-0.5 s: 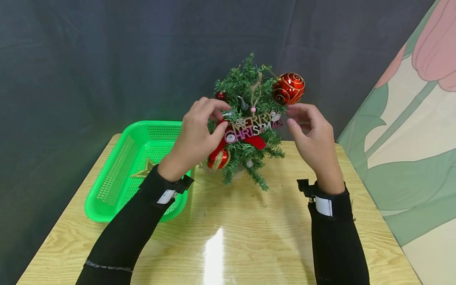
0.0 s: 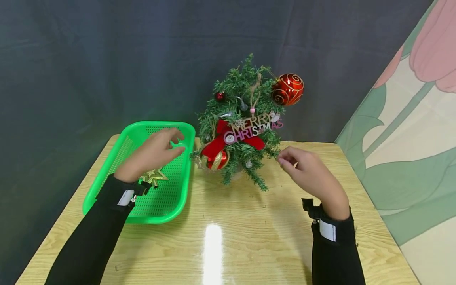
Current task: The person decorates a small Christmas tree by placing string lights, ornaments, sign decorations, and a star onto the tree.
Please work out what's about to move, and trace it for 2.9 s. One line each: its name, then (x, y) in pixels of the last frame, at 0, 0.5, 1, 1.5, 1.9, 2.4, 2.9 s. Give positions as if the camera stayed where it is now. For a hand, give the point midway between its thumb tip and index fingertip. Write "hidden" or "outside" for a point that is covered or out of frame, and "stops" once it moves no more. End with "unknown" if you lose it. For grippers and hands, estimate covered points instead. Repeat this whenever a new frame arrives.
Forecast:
gold star tree topper: (153, 175) (153, 175) (155, 177) (157, 175) (157, 146) (174, 133) (180, 136)
left hand: (190, 145) (160, 179) (158, 181) (158, 168) (155, 140) (169, 131) (170, 134)
right hand: (282, 162) (248, 199) (247, 197) (243, 198) (257, 169) (229, 155) (217, 145)

